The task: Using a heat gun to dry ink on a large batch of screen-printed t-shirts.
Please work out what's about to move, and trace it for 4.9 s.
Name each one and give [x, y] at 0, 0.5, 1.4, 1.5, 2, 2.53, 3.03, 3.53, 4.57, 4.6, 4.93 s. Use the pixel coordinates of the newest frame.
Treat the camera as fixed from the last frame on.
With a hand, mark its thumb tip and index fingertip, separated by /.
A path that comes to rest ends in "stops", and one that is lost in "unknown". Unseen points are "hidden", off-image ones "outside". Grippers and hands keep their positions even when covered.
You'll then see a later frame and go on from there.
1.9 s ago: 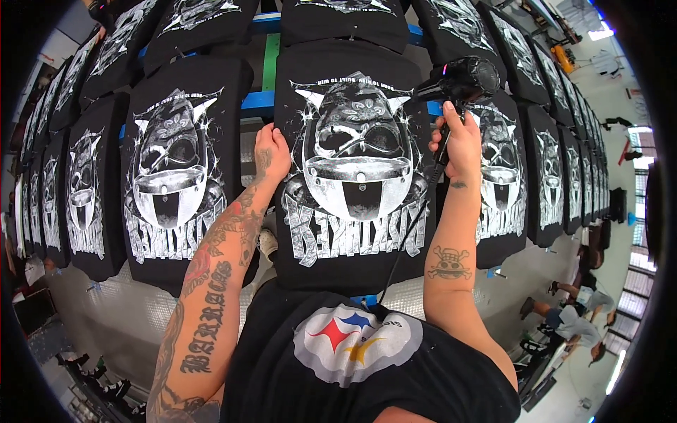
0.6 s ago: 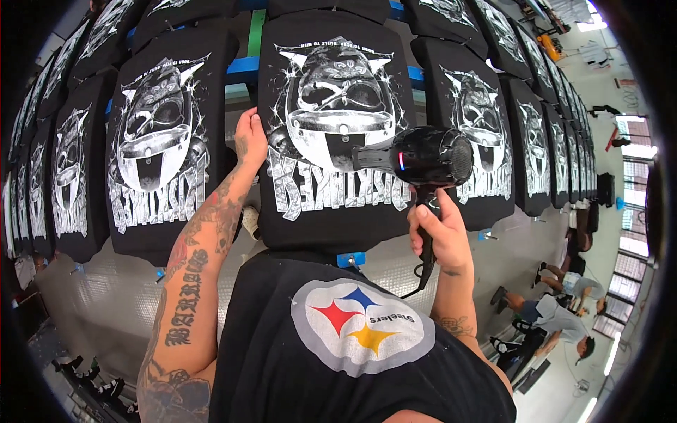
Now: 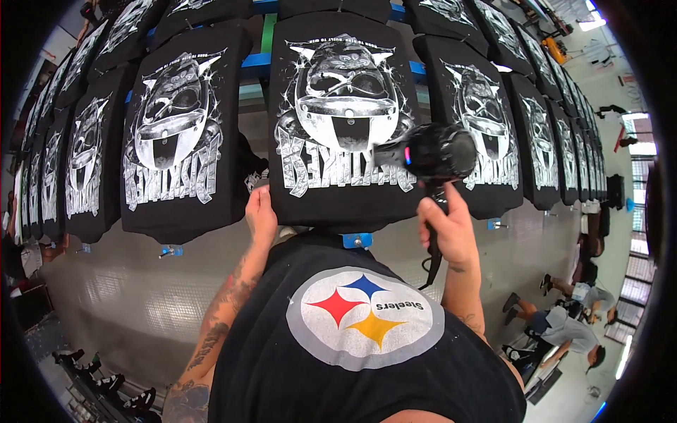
black hair dryer: [435, 158] [424, 192] [520, 179] [520, 173] [519, 147] [529, 170] [557, 163] [540, 160] [555, 171] [554, 170] [530, 158]
left hand: [265, 186]/[270, 186] [285, 177]/[279, 165] [368, 154]/[353, 126] [361, 141]/[342, 114] [388, 130]/[374, 102] [398, 126]/[378, 102] [414, 160]/[395, 140] [415, 170]/[404, 147] [432, 164]/[429, 145] [431, 163]/[428, 145] [429, 162]/[430, 152]
right hand: [417, 203]/[418, 181] [405, 236]/[409, 216] [510, 206]/[507, 196] [508, 199]/[505, 188] [515, 177]/[509, 166] [529, 198]/[521, 183] [555, 182]/[549, 176] [541, 186]/[533, 175] [551, 191]/[547, 185] [550, 191]/[545, 185] [534, 186]/[522, 173]

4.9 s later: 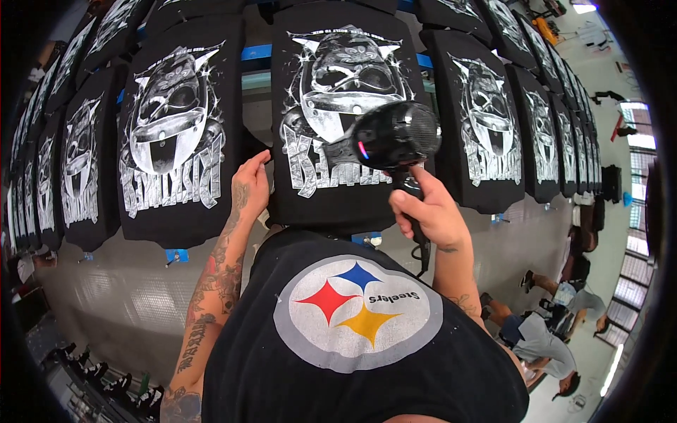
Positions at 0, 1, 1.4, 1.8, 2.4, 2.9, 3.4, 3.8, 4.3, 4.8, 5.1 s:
black hair dryer: [396, 141] [468, 187] [373, 167] [356, 91] [354, 93] [385, 103] [367, 100] [402, 120] [457, 138] [465, 120] [421, 97]
left hand: [260, 165]/[266, 152] [267, 161]/[269, 151] [267, 166]/[269, 157] [267, 168]/[269, 161] [266, 164]/[268, 158] [268, 166]/[269, 161] [268, 166]/[269, 160] [273, 163]/[271, 154] [340, 159]/[330, 126] [329, 143]/[310, 111] [360, 179]/[351, 141]
right hand: [395, 191]/[389, 167] [459, 229]/[455, 208] [387, 218]/[376, 194] [360, 146]/[361, 121] [356, 144]/[354, 122] [382, 154]/[383, 132] [369, 150]/[367, 129] [401, 171]/[396, 147] [449, 177]/[443, 163] [453, 152]/[447, 139] [420, 137]/[412, 124]

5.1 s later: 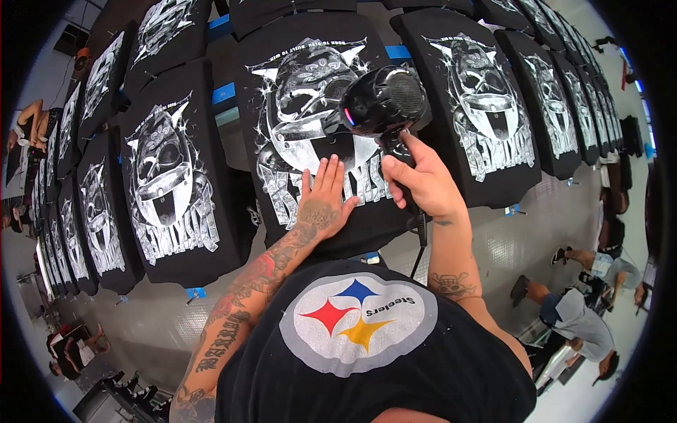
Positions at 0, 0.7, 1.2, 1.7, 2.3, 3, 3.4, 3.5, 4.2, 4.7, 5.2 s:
black hair dryer: [383, 107] [349, 76] [280, 26] outside [298, 7] [395, 15] [372, 10] [338, 14] [353, 43] [410, 111] [453, 154]
left hand: [352, 197]/[335, 160] [247, 130]/[246, 125] [243, 108]/[239, 99] [244, 105]/[242, 98] [243, 105]/[243, 101] [243, 104]/[243, 103] [242, 105]/[239, 100] [242, 104]/[235, 96] [242, 102]/[239, 94] [242, 101]/[239, 94] [254, 179]/[252, 167]
right hand: [386, 156]/[382, 137] [346, 123]/[351, 109] [283, 64]/[292, 67] [348, 29]/[353, 36] [298, 36]/[303, 44] [393, 42]/[396, 52] [366, 37]/[367, 45] [331, 44]/[333, 49] [348, 89]/[350, 84] [395, 165]/[398, 140] [441, 206]/[440, 176]

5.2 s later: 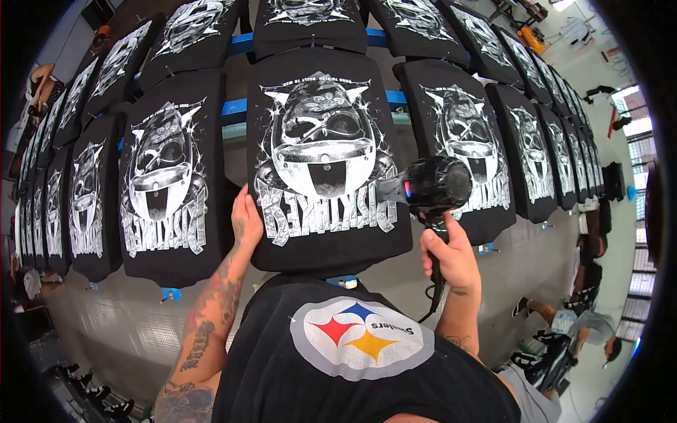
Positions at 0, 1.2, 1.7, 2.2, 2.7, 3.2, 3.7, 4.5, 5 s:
black hair dryer: [434, 188] [216, 241] [90, 270] [45, 257] [39, 296] [38, 291] [34, 302] [73, 287] [49, 296]
left hand: [247, 195]/[246, 183] [248, 289]/[248, 279] [170, 335]/[175, 333] [184, 372]/[184, 371] [153, 367]/[156, 368] [109, 353]/[111, 353] [94, 344]/[93, 344] [81, 356]/[83, 357] [75, 350]/[77, 351]
right hand: [419, 232]/[420, 208] [228, 292]/[233, 263] [105, 299]/[107, 282] [58, 279]/[57, 266] [49, 311]/[48, 302] [47, 307]/[45, 298] [41, 309]/[39, 305] [72, 291]/[75, 289] [50, 298]/[51, 294]

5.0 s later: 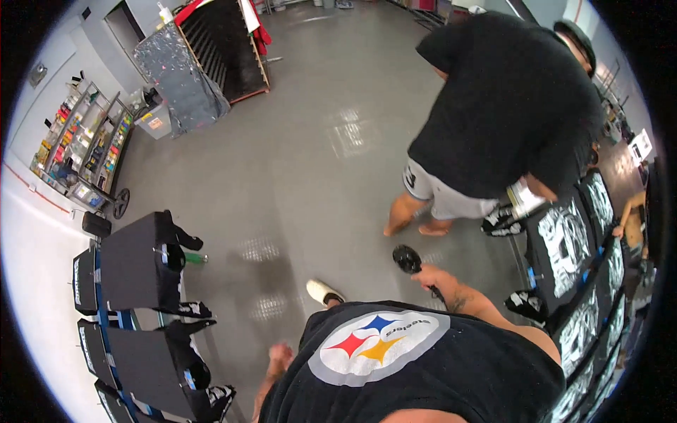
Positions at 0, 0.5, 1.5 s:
black hair dryer: [408, 260] [391, 228] [358, 173]
left hand: [290, 347]/[288, 349] [253, 251]/[255, 256] [250, 156]/[247, 159]
right hand: [412, 279]/[418, 277] [384, 269]/[390, 270] [353, 174]/[357, 180]

